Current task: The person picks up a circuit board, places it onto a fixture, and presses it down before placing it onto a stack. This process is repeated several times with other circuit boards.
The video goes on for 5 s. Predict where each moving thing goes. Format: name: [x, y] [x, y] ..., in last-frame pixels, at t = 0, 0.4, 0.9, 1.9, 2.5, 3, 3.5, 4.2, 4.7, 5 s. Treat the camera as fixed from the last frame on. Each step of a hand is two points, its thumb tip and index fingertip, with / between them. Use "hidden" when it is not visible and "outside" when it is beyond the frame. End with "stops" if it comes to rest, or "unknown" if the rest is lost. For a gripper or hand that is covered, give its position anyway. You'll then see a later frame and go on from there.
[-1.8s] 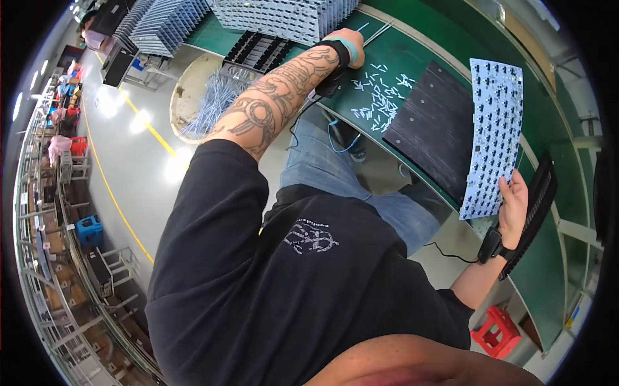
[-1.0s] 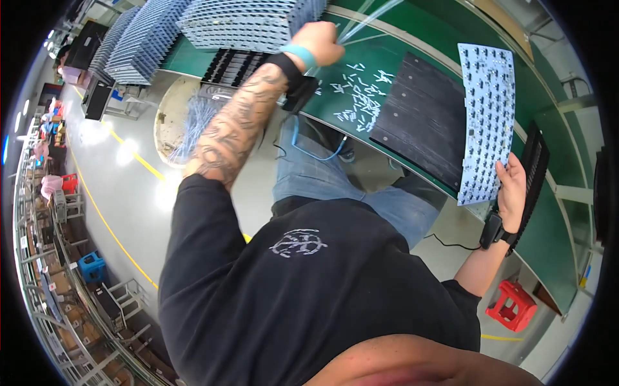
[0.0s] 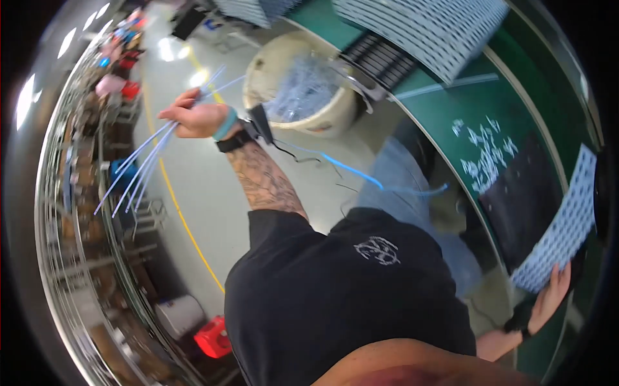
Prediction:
light blue keyboard circuit board: [566, 224] [565, 247] [559, 238] [574, 246] [543, 225] [537, 225] [536, 236] [514, 203] [549, 174] [563, 126]
bunch of thin blue edge strips: [153, 150] [318, 90] hidden hidden hidden hidden hidden hidden hidden hidden
thin blue edge strip: [440, 87] [440, 87] [453, 95] [295, 101] hidden hidden hidden hidden hidden hidden
left hand: [163, 111]/[199, 99] [308, 94]/[301, 94] [416, 115]/[417, 109] [293, 116]/[293, 119] [492, 159]/[499, 133] [476, 156]/[480, 141] [477, 157]/[478, 144] [460, 131]/[453, 122] [413, 98]/[406, 98] [380, 84]/[374, 84]
right hand: [558, 269]/[563, 259] [547, 287]/[554, 274] [545, 281]/[551, 267] [559, 289]/[566, 281] [547, 248]/[553, 237] [536, 248]/[542, 241] [537, 251]/[545, 250] [530, 213]/[537, 200] [562, 195]/[565, 186] [578, 149]/[582, 142]

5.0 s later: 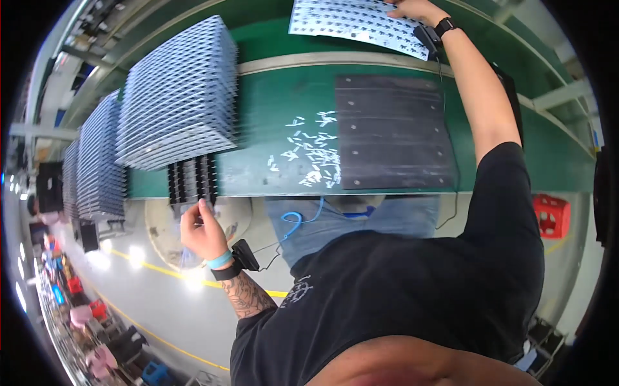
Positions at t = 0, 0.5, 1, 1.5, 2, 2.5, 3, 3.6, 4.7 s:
light blue keyboard circuit board: [360, 21] [332, 19] [307, 48] stops
light blue keyboard circuit board: hidden [177, 145] [176, 146] [225, 130] [385, 130] [390, 138] [389, 141] [392, 143] [468, 82]
left hand: [201, 202]/[201, 204] [160, 195]/[151, 190] [143, 165]/[128, 158] [142, 185]/[125, 186] [314, 136]/[295, 140] [318, 143]/[299, 148] [317, 145]/[300, 150] [329, 136]/[319, 107] [143, 270]/[143, 270]
right hand: [391, 16]/[388, 6] [356, 8]/outside [223, 168]/[219, 117] [340, 119]/[353, 59] [456, 134]/[461, 119] [459, 143]/[465, 129] [458, 146]/[464, 133] [418, 140]/[427, 116] [501, 99]/[504, 92]

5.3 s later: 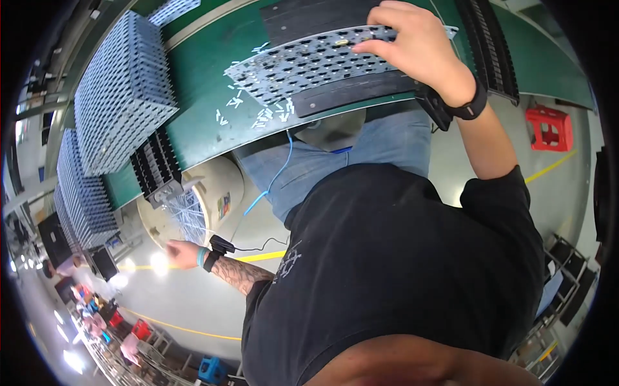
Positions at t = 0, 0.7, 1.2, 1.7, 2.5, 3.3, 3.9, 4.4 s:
light blue keyboard circuit board: [334, 56] [318, 65] [304, 52] [264, 31] outside outside outside outside
light blue keyboard circuit board: hidden hidden hidden hidden hidden [121, 148] [121, 148] [130, 138]
left hand: [169, 240]/[170, 248] [260, 90]/[232, 77] [246, 83]/[224, 79] [207, 114]/[200, 109] [208, 121]/[207, 123] [220, 116]/[220, 119] [134, 159]/[127, 151] [110, 173]/[103, 170]
right hand: [361, 50]/[381, 30] [346, 58]/[360, 31] [349, 43]/[350, 15] [323, 1]/outside unknown

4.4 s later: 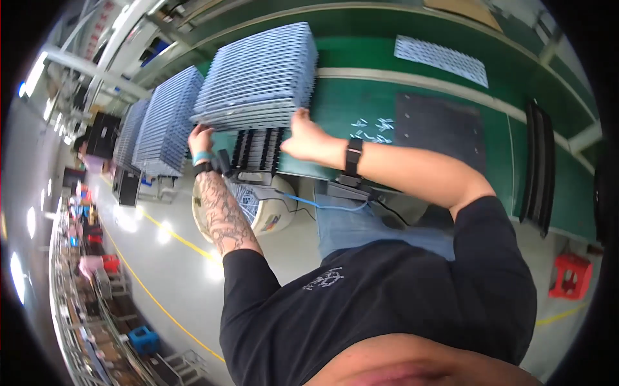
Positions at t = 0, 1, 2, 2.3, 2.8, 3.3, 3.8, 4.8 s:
light blue keyboard circuit board: [247, 118] [431, 133] [426, 125] [430, 110] [444, 124] [421, 132] [415, 132] [431, 99]
thin blue edge strip: hidden hidden hidden [405, 134] [162, 209] hidden hidden hidden
left hand: [208, 130]/[202, 123] [375, 129]/[357, 131] [368, 142]/[358, 139] [364, 133]/[359, 132] [176, 256]/[181, 258] [215, 243]/[217, 251] [361, 130]/[334, 105] [319, 152]/[316, 153]
right hand: [283, 145]/[299, 108] [481, 151]/[487, 144] [438, 120]/[446, 110] [456, 112]/[458, 105] [481, 126]/[491, 118] [443, 130]/[454, 120] [441, 133]/[452, 124] [444, 87]/[452, 81]

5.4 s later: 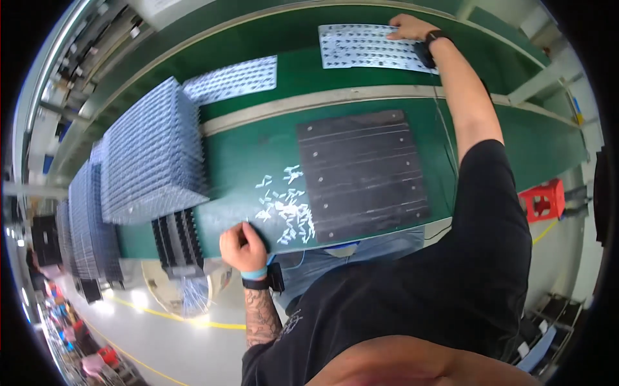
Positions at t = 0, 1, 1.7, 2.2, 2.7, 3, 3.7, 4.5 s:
light blue keyboard circuit board: [377, 47] [414, 54] [387, 93] stops
light blue keyboard circuit board: hidden hidden [153, 200] [155, 192] [143, 213] [326, 192] [375, 166] [376, 167]
left hand: [244, 223]/[244, 227] [243, 219]/[236, 224] [123, 239]/[109, 229] [131, 207]/[119, 200] [111, 256]/[97, 252] [244, 244]/[227, 235] [294, 196]/[281, 195] [297, 191]/[284, 192]
right hand: [390, 37]/[393, 28] [368, 67]/[374, 53] [247, 254]/[238, 209] [185, 210]/[192, 157] [236, 228]/[204, 151] [421, 169]/[426, 126] [445, 156]/[458, 136] [441, 161]/[454, 137]

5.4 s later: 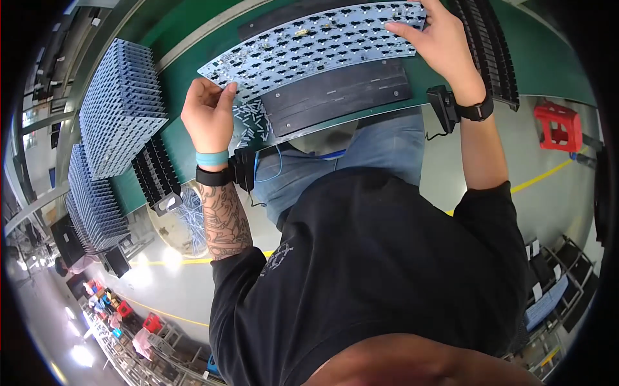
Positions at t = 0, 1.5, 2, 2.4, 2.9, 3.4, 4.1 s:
light blue keyboard circuit board: [309, 45] [304, 50] [432, 18] [432, 60] [329, 77] [332, 20] [313, 81]
left hand: [234, 85]/[219, 92] [233, 86]/[219, 98] [197, 104]/[189, 94] [212, 148]/[210, 144] [268, 146]/[250, 151] [225, 133]/[215, 139] [249, 110]/[232, 124]
right hand: [395, 24]/[412, 11] [333, 39]/[345, 24] outside [447, 61]/[441, 56] [335, 73]/[339, 68] [317, 16]/outside [347, 61]/[339, 48]

